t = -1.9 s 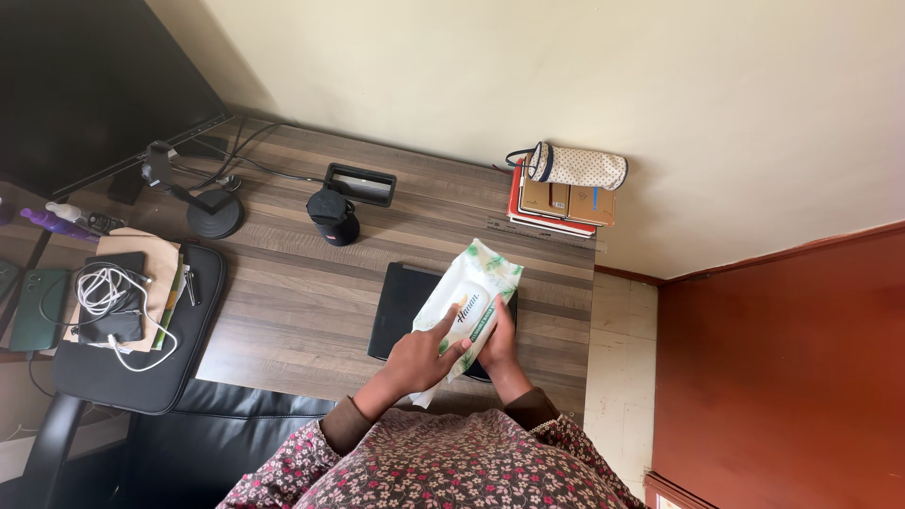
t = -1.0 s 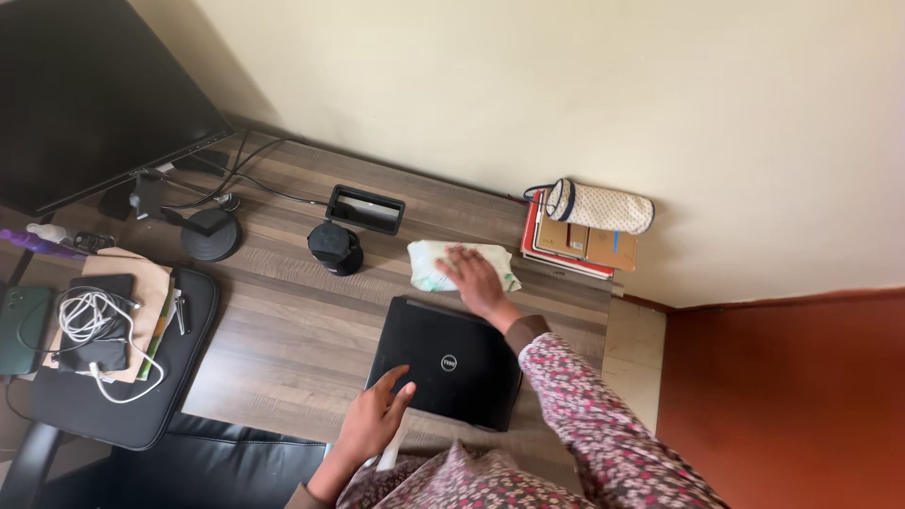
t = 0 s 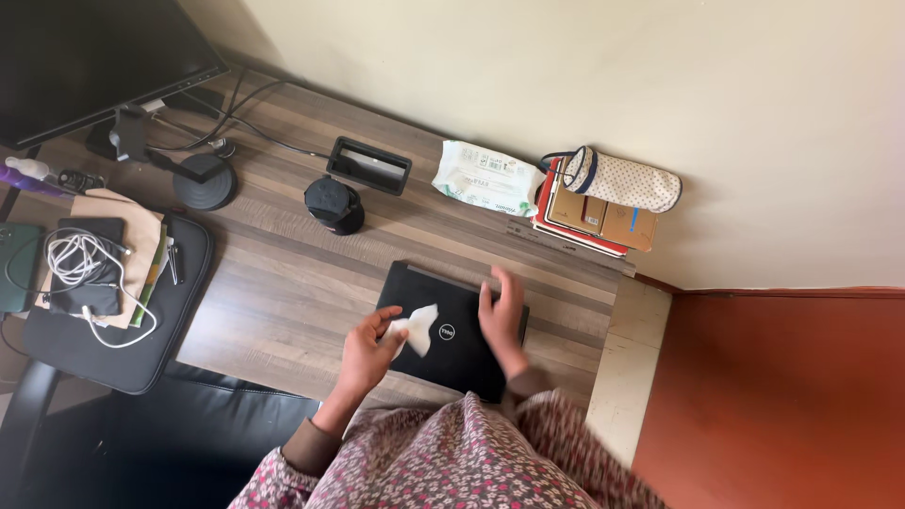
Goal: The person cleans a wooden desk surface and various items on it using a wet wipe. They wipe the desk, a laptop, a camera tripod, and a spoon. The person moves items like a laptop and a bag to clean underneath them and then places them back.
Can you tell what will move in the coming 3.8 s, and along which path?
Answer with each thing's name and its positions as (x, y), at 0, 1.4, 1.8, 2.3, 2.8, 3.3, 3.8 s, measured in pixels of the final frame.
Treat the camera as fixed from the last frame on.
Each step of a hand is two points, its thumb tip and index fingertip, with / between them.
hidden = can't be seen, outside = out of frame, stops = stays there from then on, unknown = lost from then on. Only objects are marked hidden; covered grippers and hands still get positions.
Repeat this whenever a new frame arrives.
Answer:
white wet wipe: (416, 328) (491, 325) (426, 272) (370, 318) (411, 274) (418, 324) (366, 264)
black Dell laptop: (447, 331) (447, 327) (445, 329) (418, 357) (433, 323) stops
left hand: (405, 332)/(397, 309) (481, 360)/(496, 328) (430, 313)/(424, 275) (398, 353)/(369, 322) (424, 312)/(412, 277) (413, 374)/(415, 334) (399, 297)/(367, 270)
right hand: (484, 284)/(494, 268) (478, 393)/(509, 336) (478, 389)/(509, 336) (469, 396)/(485, 345) (457, 380)/(476, 340) stops

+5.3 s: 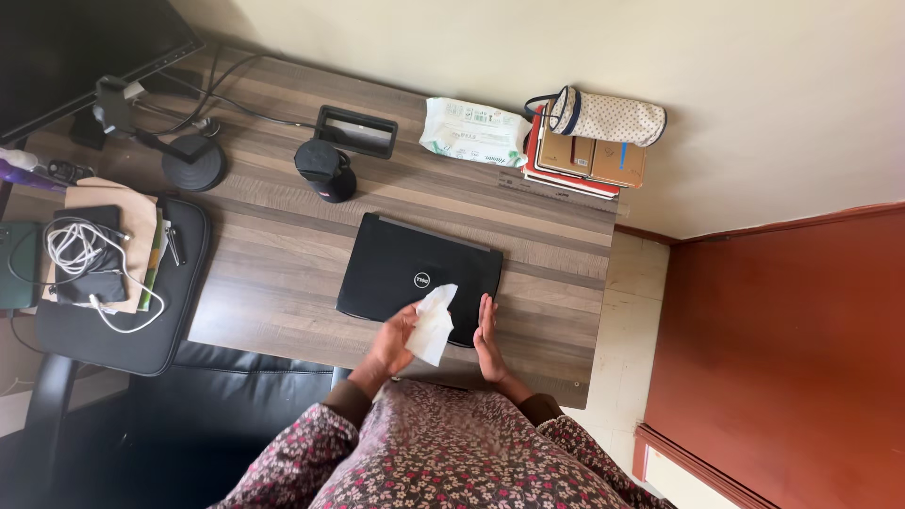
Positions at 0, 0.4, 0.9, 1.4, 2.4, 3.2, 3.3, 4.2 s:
white wet wipe: (433, 322) (425, 298) (454, 250) (498, 277) (355, 305) (351, 314) (351, 317) (516, 312)
black Dell laptop: (421, 280) (414, 281) (414, 282) (418, 283) (419, 284) (415, 301) (420, 303) (412, 331)
left hand: (416, 316)/(433, 301) (407, 305)/(417, 285) (476, 295)/(456, 257) (479, 316)/(496, 285) (329, 288)/(336, 275) (338, 289)/(346, 298) (337, 291)/(337, 289) (481, 354)/(506, 327)
right hand: (477, 328)/(490, 298) (463, 344)/(483, 307) (473, 345)/(490, 310) (485, 338)/(498, 310) (495, 306)/(492, 305) (473, 309)/(468, 304) (469, 310)/(469, 303) (487, 362)/(483, 346)

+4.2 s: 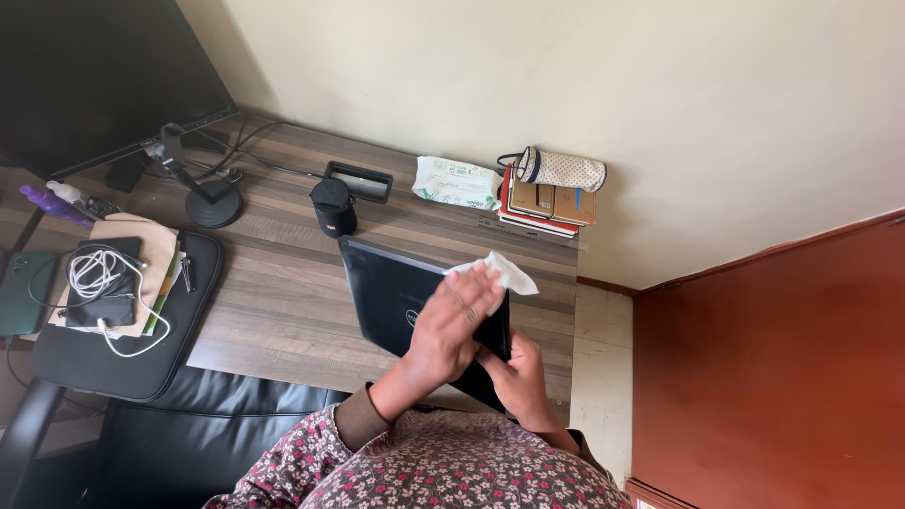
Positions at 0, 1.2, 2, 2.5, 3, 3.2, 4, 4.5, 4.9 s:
white wet wipe: (503, 273) (399, 216) (388, 232) (474, 293) (548, 421) (448, 364) (511, 314) (568, 332) (532, 339)
black Dell laptop: (417, 315) (466, 309) (504, 263) (478, 239) (491, 222) (517, 225) (603, 351) (587, 346) (581, 339)
left hand: (477, 311)/(496, 281) (378, 235)/(398, 199) (363, 281)/(379, 245) (444, 339)/(466, 314) (495, 436)/(527, 421) (415, 347)/(440, 334) (514, 379)/(528, 326) (565, 411)/(587, 357) (533, 417)/(545, 355)
right hand: (479, 346)/(477, 332) (535, 347)/(536, 332) (572, 315)/(573, 287) (547, 298)/(530, 285) (542, 293)/(522, 289) (544, 301)/(531, 293) (535, 267)/(515, 267) (530, 258)/(500, 259) (527, 252)/(493, 245)

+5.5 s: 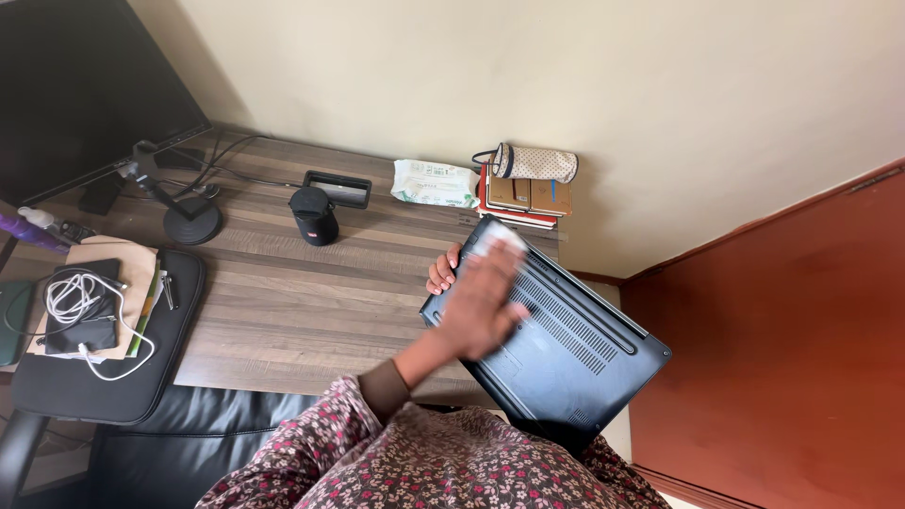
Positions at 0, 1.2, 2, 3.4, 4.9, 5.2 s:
white and green wet wipes pack: (434, 184) (434, 184) (434, 184) (357, 101) (362, 151) (362, 153)
white wet wipe: (499, 240) (472, 247) (397, 268) hidden hidden hidden
black Dell laptop: (549, 332) (540, 337) (560, 315) (430, 225) (424, 184) (421, 178)
left hand: (528, 307)/(516, 249) (488, 287)/(467, 243) (396, 256)/(392, 260) (333, 123)/(321, 126) (342, 171)/(331, 174) (343, 174)/(332, 178)
right hand: (511, 266)/(473, 244) (493, 272)/(460, 246) (513, 266)/(498, 266) (497, 209)/(483, 237) (446, 208)/(483, 202) (432, 229)/(471, 188)

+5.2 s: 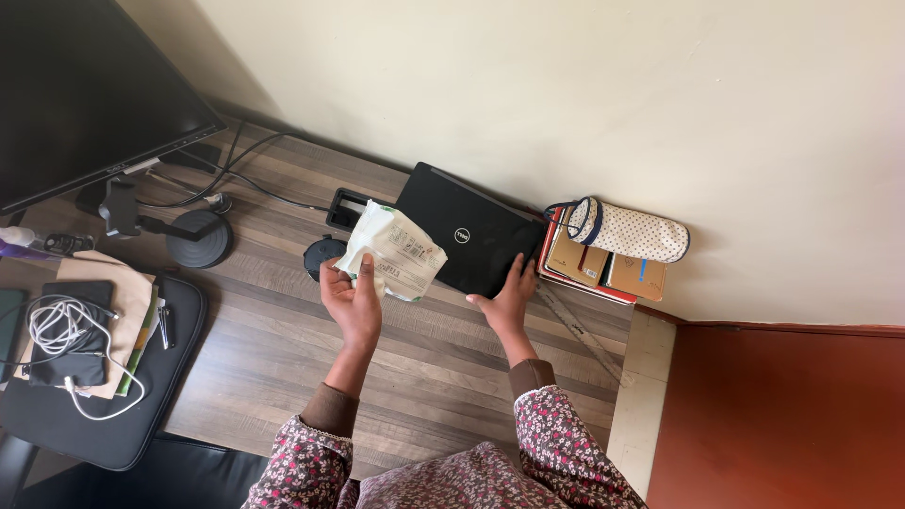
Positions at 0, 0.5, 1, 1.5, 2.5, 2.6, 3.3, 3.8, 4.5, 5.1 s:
white and green wet wipes pack: (393, 252) (397, 253) (371, 183) (355, 157) (479, 205) (489, 217) (485, 225) stops
white wet wipe: hidden hidden hidden hidden hidden hidden (428, 331) (308, 428) (307, 379) (400, 363)
black cylindrical speaker: (321, 257) (321, 257) (321, 257) (321, 257) (321, 257) (321, 257) (321, 257) (321, 257) (362, 305) (435, 349)
transparent ruler: (581, 334) (581, 334) (581, 334) (557, 312) (548, 362) (545, 359) (511, 379) (429, 433) stops
left hand: (367, 259)/(354, 258) (372, 262)/(361, 260) (335, 190)/(322, 189) (323, 163)/(314, 170) (445, 210)/(438, 207) (454, 217)/(446, 213) (431, 305)/(434, 313) (298, 405)/(306, 409) (302, 387)/(297, 365) (395, 390)/(416, 367)
right hand: (468, 297)/(522, 254) (463, 277)/(465, 244) (469, 277)/(478, 245) (558, 326)/(570, 309) (541, 368)/(553, 368) (539, 369)/(551, 368) (504, 371)/(514, 361) (380, 325)/(394, 268) (338, 335)/(367, 288) (401, 374)/(463, 341)

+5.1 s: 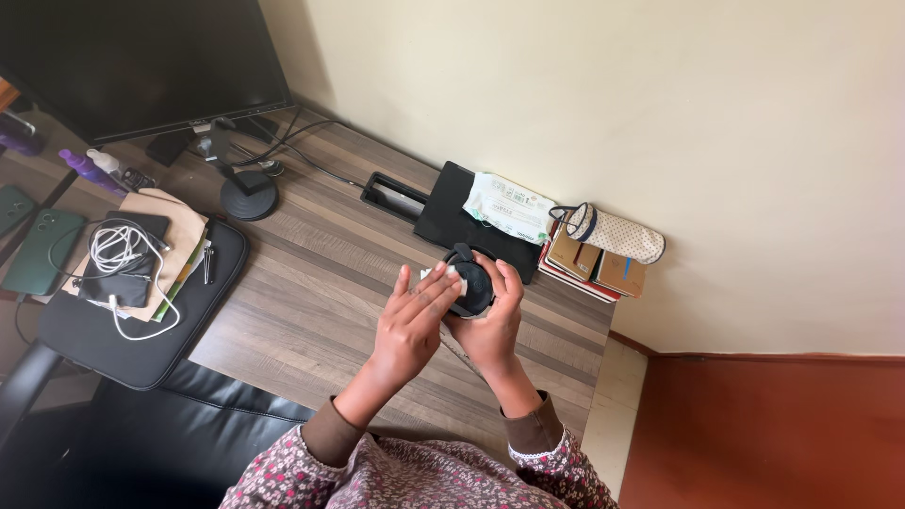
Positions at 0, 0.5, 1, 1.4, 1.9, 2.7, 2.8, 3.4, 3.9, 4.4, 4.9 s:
white wet wipe: (444, 280) (428, 280) (442, 286) (446, 294) (390, 262) (353, 294) (336, 292) hidden hidden (324, 292) (425, 335)
black cylindrical speaker: (468, 284) (472, 283) (471, 279) (466, 276) (463, 221) (464, 167) (464, 165) (458, 172) stops
black phone stand with round base: (235, 178) (235, 178) (235, 178) (235, 178) (235, 178) (235, 178) (235, 178) (232, 175) (363, 258) (403, 352) (414, 341)
left hand: (435, 305)/(458, 282) (416, 297)/(442, 288) (433, 309)/(449, 303) (429, 314)/(453, 303) (379, 272)/(387, 264) (344, 302)/(350, 295) (325, 307)/(330, 299) (209, 139)/(189, 132) (321, 239)/(327, 212) (337, 287)/(329, 266) (407, 358)/(426, 334)
right hand: (438, 298)/(499, 267) (447, 295)/(507, 265) (439, 299)/(503, 260) (437, 293)/(500, 252) (451, 231)/(498, 183) (454, 178)/(486, 135) (455, 182)/(489, 133) (427, 325)/(451, 290) (374, 311)/(397, 248) (424, 338)/(401, 292) (465, 326)/(416, 297)

